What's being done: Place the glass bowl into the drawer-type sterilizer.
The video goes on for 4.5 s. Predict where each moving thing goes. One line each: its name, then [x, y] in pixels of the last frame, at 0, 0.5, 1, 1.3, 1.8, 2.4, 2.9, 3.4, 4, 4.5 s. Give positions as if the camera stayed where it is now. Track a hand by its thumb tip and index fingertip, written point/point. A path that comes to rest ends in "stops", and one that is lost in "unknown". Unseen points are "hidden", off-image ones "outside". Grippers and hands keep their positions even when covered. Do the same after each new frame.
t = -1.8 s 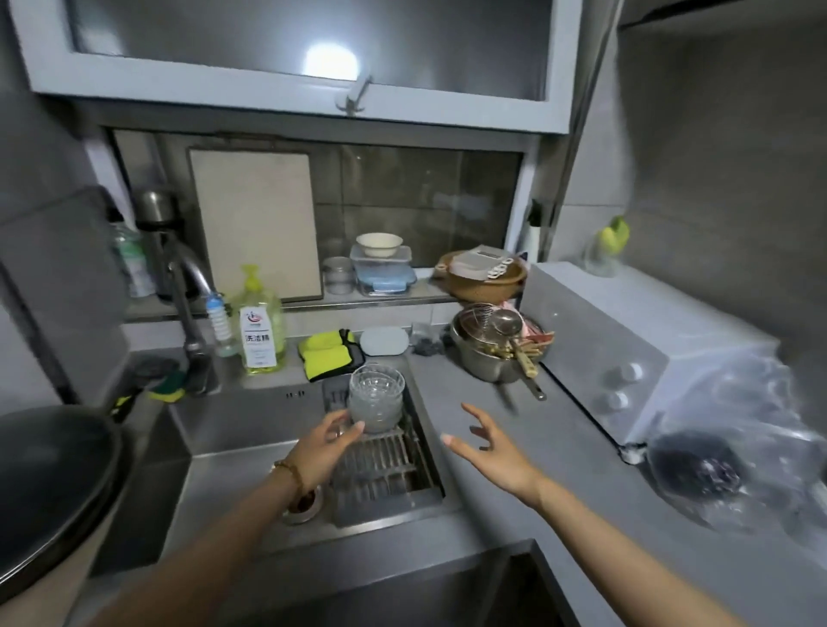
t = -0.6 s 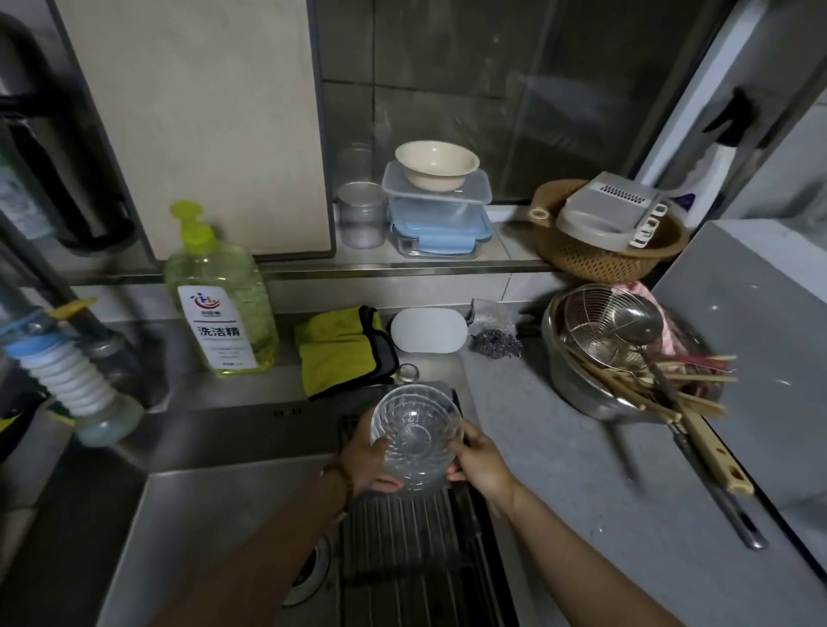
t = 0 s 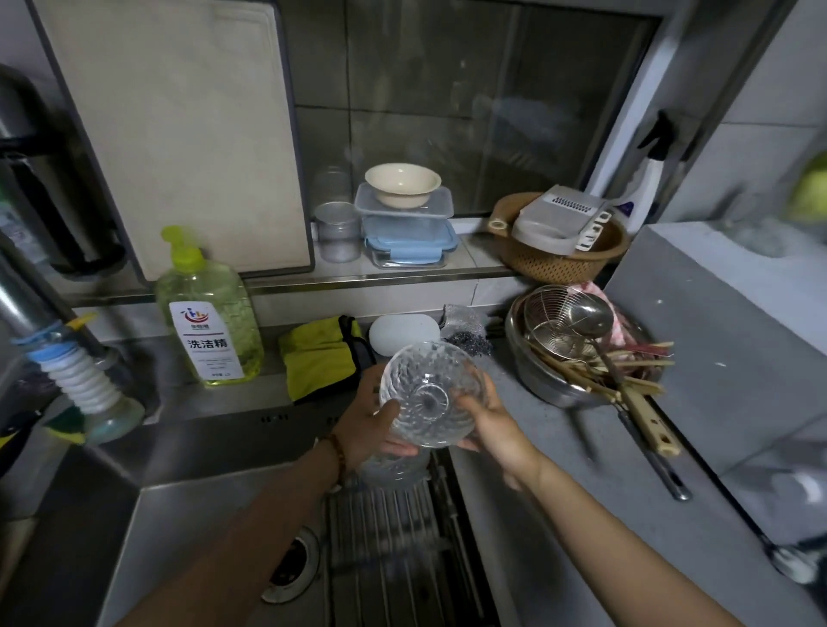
clear cut-glass bowl: [432, 392] [765, 547] hidden hidden hidden hidden hidden hidden hidden hidden
clear cut-glass bowl: [430, 399] [763, 564] hidden hidden hidden hidden hidden hidden hidden hidden
left hand: [414, 394]/[402, 365] [662, 459]/[657, 452] unknown
right hand: [453, 390]/[456, 363] outside unknown

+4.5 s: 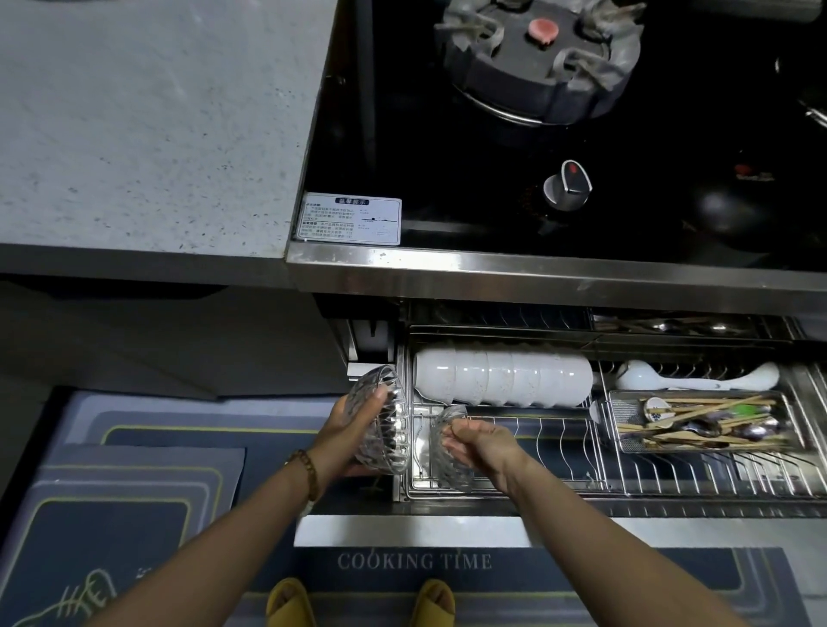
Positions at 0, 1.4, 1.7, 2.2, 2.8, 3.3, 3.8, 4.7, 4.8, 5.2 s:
clear cut-glass bowl: [448, 447] [432, 454] stops
clear cut-glass bowl: [379, 420] [440, 414] [483, 416] [491, 444] [468, 446] [467, 447] stops
left hand: [388, 388]/[371, 383] [434, 368]/[434, 392] [456, 389]/[481, 413] [447, 442]/[449, 410] [445, 449]/[444, 409] [443, 444]/[443, 409] [405, 398]/[398, 358] unknown
right hand: [454, 434]/[446, 432] [437, 444]/[424, 423] [498, 429]/[487, 418] [503, 429]/[495, 425] [475, 430]/[470, 428] [474, 435]/[477, 436] [467, 416]/[471, 375] unknown

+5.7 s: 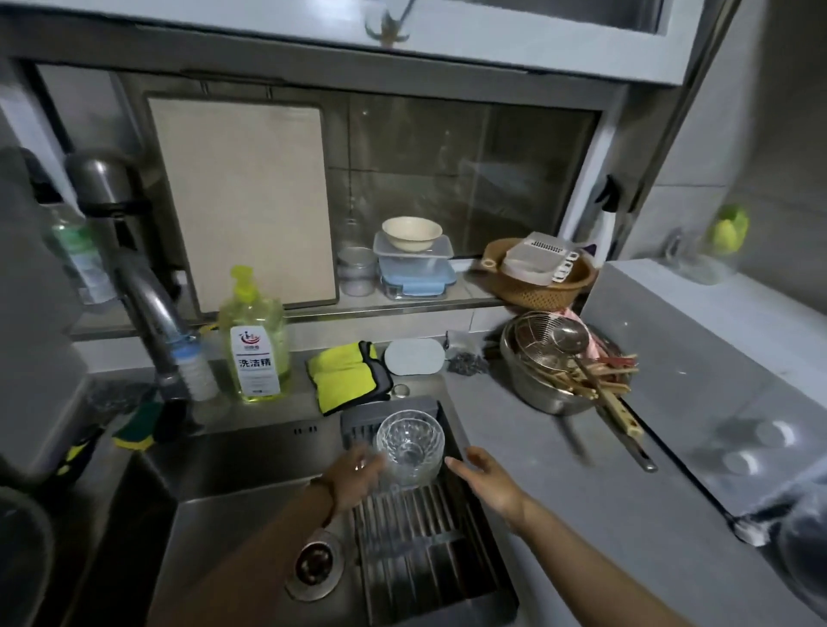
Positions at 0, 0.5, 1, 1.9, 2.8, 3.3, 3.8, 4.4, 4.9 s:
clear patterned glass bowl: [410, 443] [410, 440] [407, 442] [513, 441] hidden hidden hidden hidden hidden
left hand: [386, 449]/[382, 456] [395, 440]/[382, 429] [407, 440]/[390, 426] [497, 427]/[497, 398] unknown
right hand: [446, 461]/[464, 449] [426, 450]/[428, 442] [424, 451]/[425, 428] [524, 440]/[535, 422] unknown

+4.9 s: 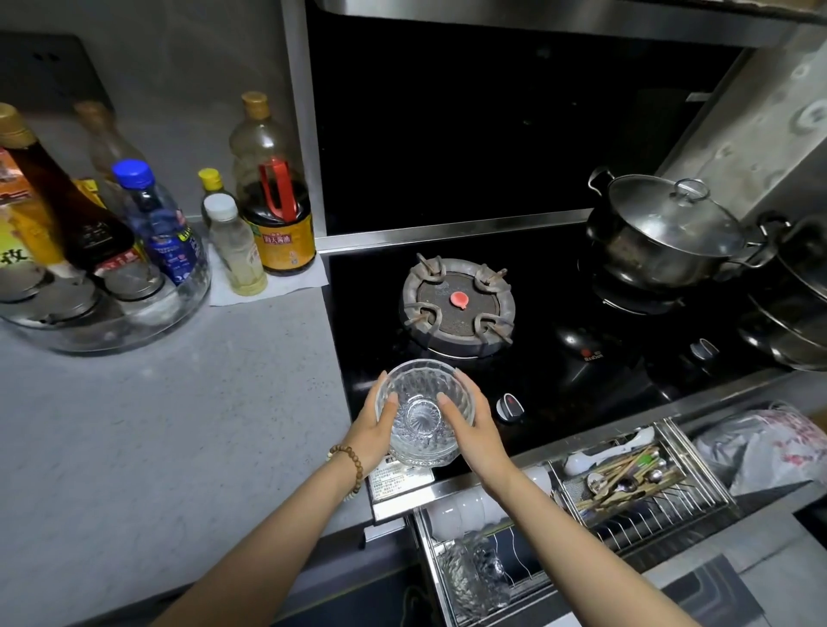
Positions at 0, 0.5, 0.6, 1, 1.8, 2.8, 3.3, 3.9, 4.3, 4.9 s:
clear patterned glass bowl: [424, 408] [500, 378] [547, 392] [660, 524] [543, 556] [509, 566] stops
clear ribbed glass bowl: hidden [418, 412] [418, 412] [418, 412] [418, 412] [418, 412] [418, 412] [418, 412] [423, 414] [584, 474]
left hand: [400, 391]/[390, 370] [455, 355]/[454, 324] [503, 366]/[502, 337] [606, 473]/[595, 456] [504, 551]/[490, 525] [494, 555]/[486, 537] [490, 514]/[496, 501] [423, 442]/[376, 407] [410, 432]/[375, 398] [625, 491]/[539, 401]
right hand: [434, 395]/[443, 367] [520, 355]/[517, 327] [559, 370]/[558, 339] [662, 587]/[627, 540] [547, 538]/[539, 537] [507, 552]/[509, 553] [529, 524]/[517, 488] [445, 460]/[435, 401] [440, 463]/[436, 406] [634, 488]/[622, 502]

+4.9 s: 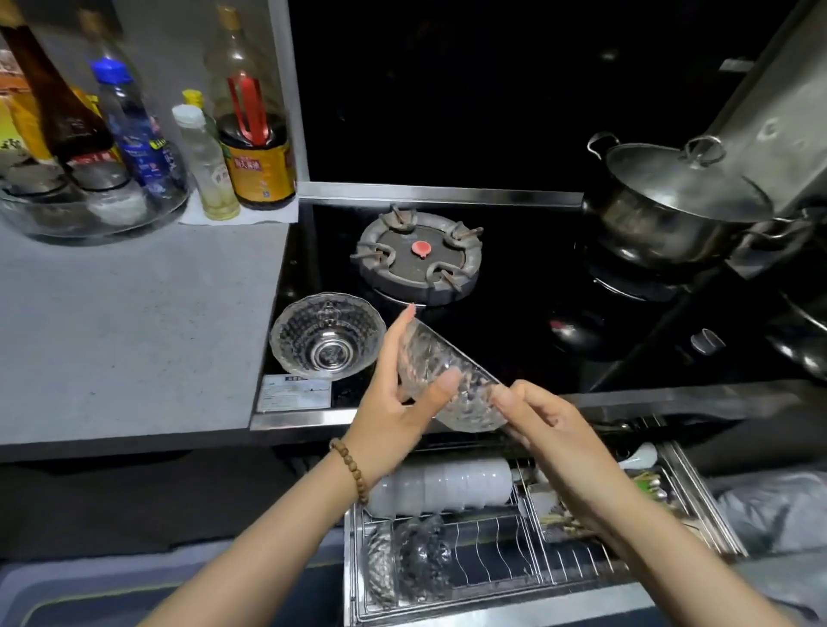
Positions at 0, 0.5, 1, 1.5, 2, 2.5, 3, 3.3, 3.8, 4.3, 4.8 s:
clear ribbed glass bowl: [448, 381] [505, 518] [485, 536] [466, 548] [460, 552] stops
scalloped-rim embossed glass bowl: [327, 336] [327, 336] [327, 336] [327, 336] [327, 336] [327, 336] [327, 336] [327, 336] [359, 347] [534, 473] [525, 531]
left hand: [462, 379]/[421, 299] [510, 482]/[490, 468] [433, 530]/[418, 493] [430, 549]/[423, 497] [427, 553]/[419, 501] [426, 505]/[420, 484] [296, 372]/[298, 355] [297, 349]/[285, 342] [314, 353]/[322, 343] [508, 444]/[499, 472] [480, 513]/[470, 490]
right hand: [492, 393]/[501, 434] [520, 528]/[505, 513] [491, 516]/[483, 517] [468, 530]/[465, 532] [456, 541]/[458, 542] [466, 502]/[464, 477] [371, 379]/[370, 343] [339, 377]/[338, 343] [356, 399]/[361, 376] [529, 524]/[508, 504] [535, 519]/[524, 515]

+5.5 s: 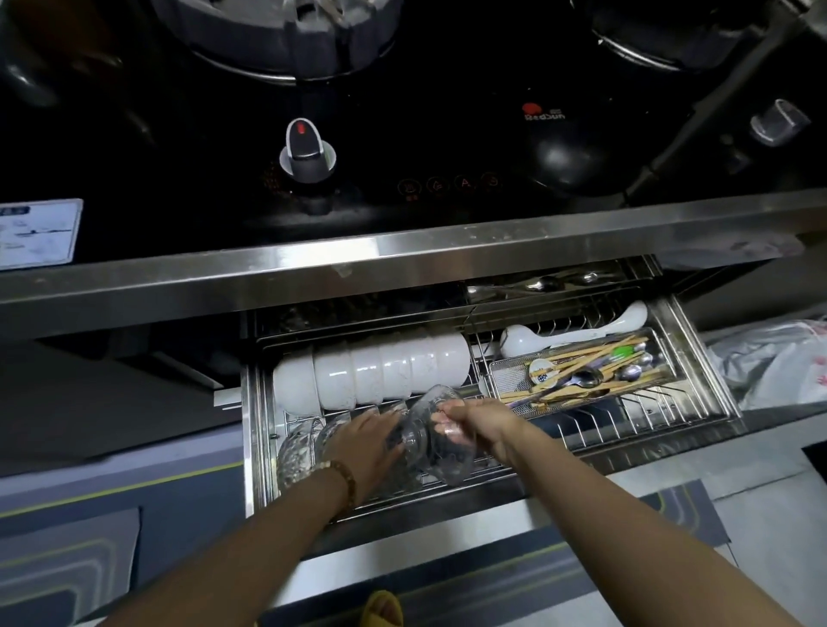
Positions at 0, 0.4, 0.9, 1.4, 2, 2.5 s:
scalloped-rim embossed glass bowl: [439, 433] [430, 436] [423, 440] [408, 452] [408, 452] hidden
sterilizer drawer with wire dish rack: [485, 407] [485, 407] [485, 407] [485, 407] [485, 404] [469, 336]
left hand: [405, 438]/[404, 405] [403, 440]/[402, 406] [402, 445]/[399, 410] [382, 486]/[376, 413] [349, 593]/[344, 443] [316, 430]/[297, 290]
right hand: [444, 413]/[439, 416] [424, 414]/[420, 421] [411, 428]/[406, 433] [422, 465]/[426, 427] [388, 559]/[388, 442] [366, 400]/[371, 305]

